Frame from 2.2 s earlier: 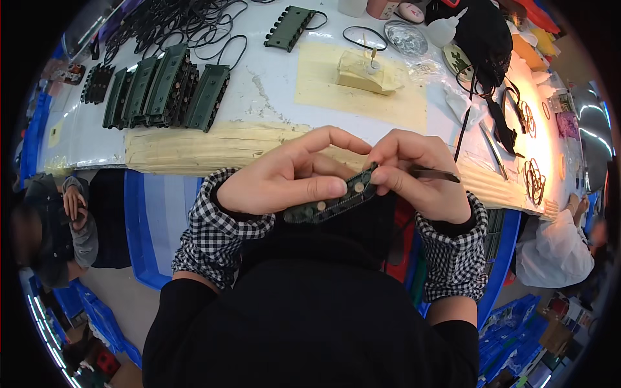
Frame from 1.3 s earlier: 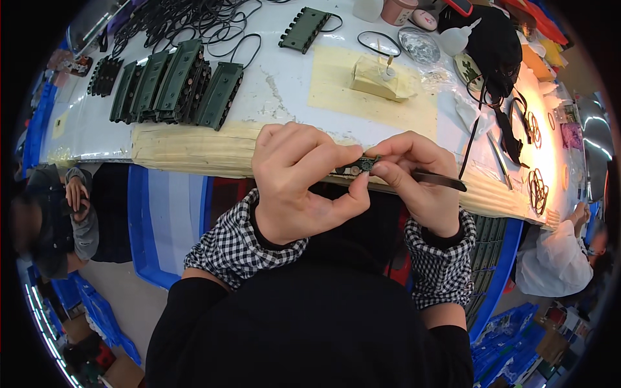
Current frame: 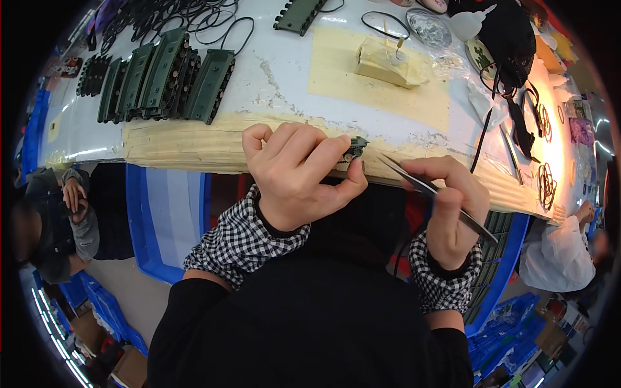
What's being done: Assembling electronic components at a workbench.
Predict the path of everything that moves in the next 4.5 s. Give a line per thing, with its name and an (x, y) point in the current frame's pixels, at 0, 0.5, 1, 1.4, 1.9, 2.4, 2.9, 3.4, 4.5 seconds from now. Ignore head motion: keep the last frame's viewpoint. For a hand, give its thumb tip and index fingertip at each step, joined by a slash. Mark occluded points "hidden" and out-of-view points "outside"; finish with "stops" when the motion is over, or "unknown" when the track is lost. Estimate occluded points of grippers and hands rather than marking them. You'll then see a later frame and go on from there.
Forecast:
green model tank chassis with black track: (315, 157) (317, 156) (319, 157) (317, 155) (316, 150) (316, 145) (315, 139) (372, 147) (347, 174)
metal tweezers: (440, 198) (427, 180) (430, 180) (437, 155) (436, 159) (437, 155) (443, 152) (419, 147) (457, 177)
right hand: (430, 188)/(412, 166) (387, 172)/(394, 157) (383, 174)/(388, 156) (398, 152)/(397, 142) (393, 152)/(394, 145) (396, 148)/(395, 143) (436, 141)/(409, 127) (390, 127)/(389, 123) (421, 177)/(407, 146)

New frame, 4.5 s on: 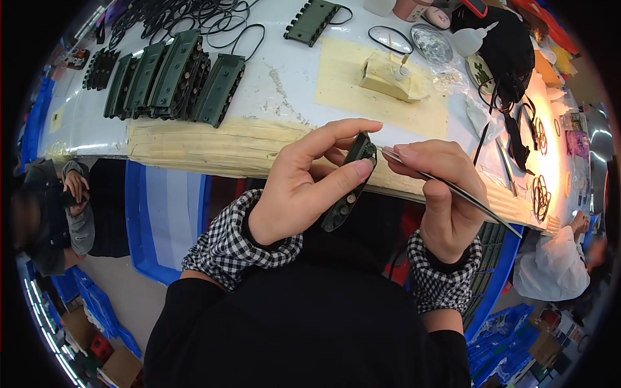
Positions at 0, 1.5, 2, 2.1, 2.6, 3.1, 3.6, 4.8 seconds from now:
green model tank chassis with black track: (348, 182) (333, 205) (335, 222) (331, 201) (339, 183) (341, 187) (346, 186) (346, 197)
metal tweezers: (451, 187) (439, 208) (457, 173) (482, 187) (428, 203) (400, 229) (403, 224) (411, 210)
left hand: (363, 173)/(377, 130) (352, 191)/(374, 162) (355, 204)/(372, 180) (350, 188)/(367, 161) (346, 166)/(353, 128) (349, 170)/(357, 134) (354, 169)/(359, 136) (361, 183)/(374, 143)
right hand: (418, 187)/(406, 158) (396, 224)/(384, 186) (412, 167)/(408, 152) (461, 191)/(427, 157) (409, 203)/(390, 164) (357, 211)/(369, 167) (361, 196)/(377, 166) (367, 184)/(376, 161)

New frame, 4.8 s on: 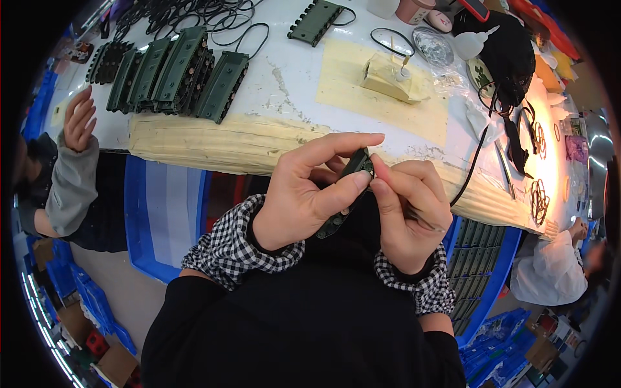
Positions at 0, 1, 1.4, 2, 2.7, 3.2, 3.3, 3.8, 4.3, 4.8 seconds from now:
green model tank chassis with black track: (345, 194) (350, 203) (341, 179) (333, 178) (333, 186) (317, 170) stops
metal tweezers: (409, 209) (428, 177) (428, 166) (422, 176) (420, 181) (451, 207) (444, 198) (424, 189) (425, 189) (429, 181)
left hand: (360, 181)/(374, 142) (364, 186)/(366, 186) (361, 184)/(372, 157) (350, 181)/(367, 154) (350, 183)/(369, 159) (341, 173)/(349, 155) (342, 173)/(350, 155) (342, 171)/(350, 155) (342, 171)/(349, 153) (347, 173)/(352, 158)
right hand: (366, 182)/(376, 159) (382, 180)/(378, 156) (381, 169)/(383, 158) (380, 174)/(379, 159) (374, 178)/(377, 165) (440, 195)/(411, 189) (395, 188)/(402, 175) (381, 184)/(384, 170) (383, 182)/(384, 167) (378, 179)/(379, 170)

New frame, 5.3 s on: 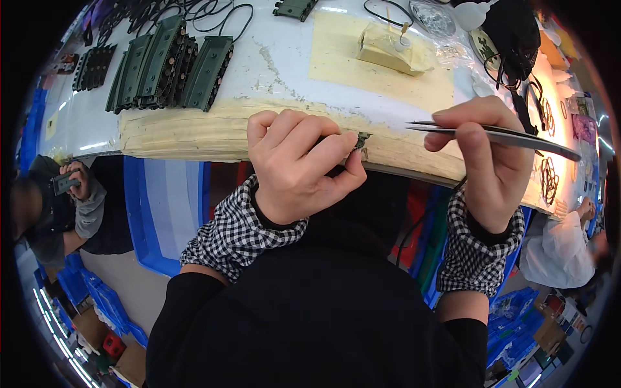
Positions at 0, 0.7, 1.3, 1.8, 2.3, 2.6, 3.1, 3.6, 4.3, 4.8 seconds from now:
green model tank chassis with black track: (317, 149) (317, 150) (316, 149) (315, 151) (311, 137) stops
metal tweezers: (495, 135) (439, 151) (437, 159) (439, 146) (439, 132) (438, 125) (437, 125) (429, 130) (425, 109) (424, 106)
left hand: (343, 152)/(347, 144) (343, 151)/(346, 143) (342, 148)/(343, 138) (347, 149)/(341, 140) (327, 144)/(328, 124) (324, 137)/(315, 103) (325, 141)/(311, 103) (322, 140)/(312, 102) (316, 141)/(306, 97) (313, 141)/(333, 122)
right hand: (461, 123)/(437, 119) (386, 155)/(384, 138) (379, 158)/(381, 140) (383, 150)/(381, 143) (386, 131)/(385, 126) (391, 120)/(382, 117) (385, 126)/(379, 117) (373, 138)/(369, 121) (365, 126)/(366, 121) (366, 125)/(368, 120)

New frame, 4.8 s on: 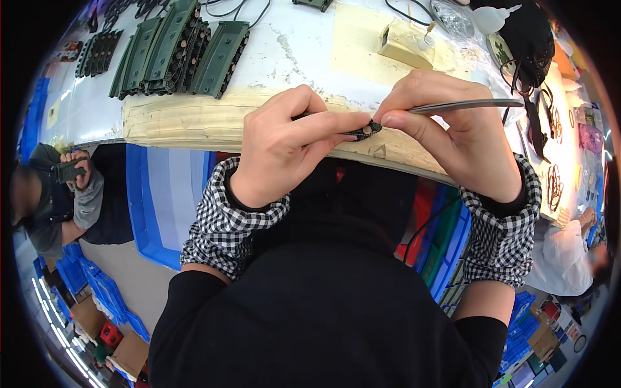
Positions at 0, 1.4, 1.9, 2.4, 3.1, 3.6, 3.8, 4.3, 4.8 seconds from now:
metal tweezers: (450, 106) (458, 108) (450, 112) (467, 126) (464, 120) (460, 102) (460, 102) (461, 109) (455, 118)
right hand: (391, 119)/(393, 114) (403, 112)/(401, 108) (402, 117)/(400, 118) (414, 116)/(410, 114) (414, 111)/(408, 111) (418, 99)/(405, 108) (417, 99)/(404, 106) (407, 109)/(401, 111) (396, 119)/(402, 116)

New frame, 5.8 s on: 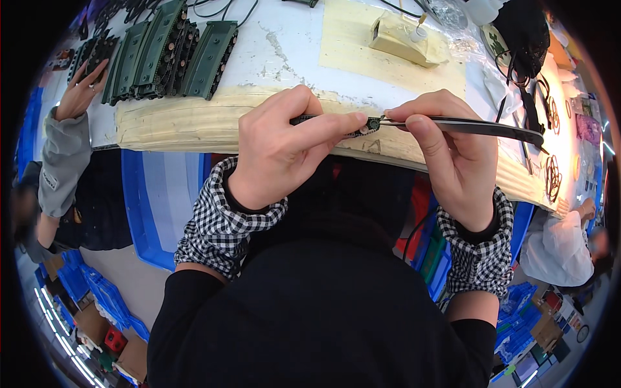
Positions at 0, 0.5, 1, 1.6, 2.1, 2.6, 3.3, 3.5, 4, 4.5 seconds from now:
green model tank chassis with black track: (327, 125) (329, 126) (328, 124) (328, 125) (328, 123) (327, 125) (326, 127) (346, 136) (343, 141) (334, 135)
metal tweezers: (463, 125) (455, 144) (467, 128) (455, 145) (465, 122) (459, 127) (495, 138) (449, 149) (447, 154) (439, 155)
left hand: (326, 131)/(357, 113) (332, 135)/(361, 118) (328, 129)/(363, 112) (328, 131)/(360, 115) (331, 129)/(360, 113) (330, 130)/(359, 114) (331, 133)/(360, 108) (342, 140)/(374, 103) (348, 146)/(366, 115) (362, 146)/(359, 115)
right hand: (402, 120)/(401, 117) (391, 129)/(391, 118) (410, 122)/(406, 114) (393, 135)/(393, 122) (414, 124)/(400, 115) (400, 128)/(394, 115) (470, 120)/(443, 94) (416, 126)/(408, 97) (402, 136)/(396, 117) (395, 138)/(394, 119)

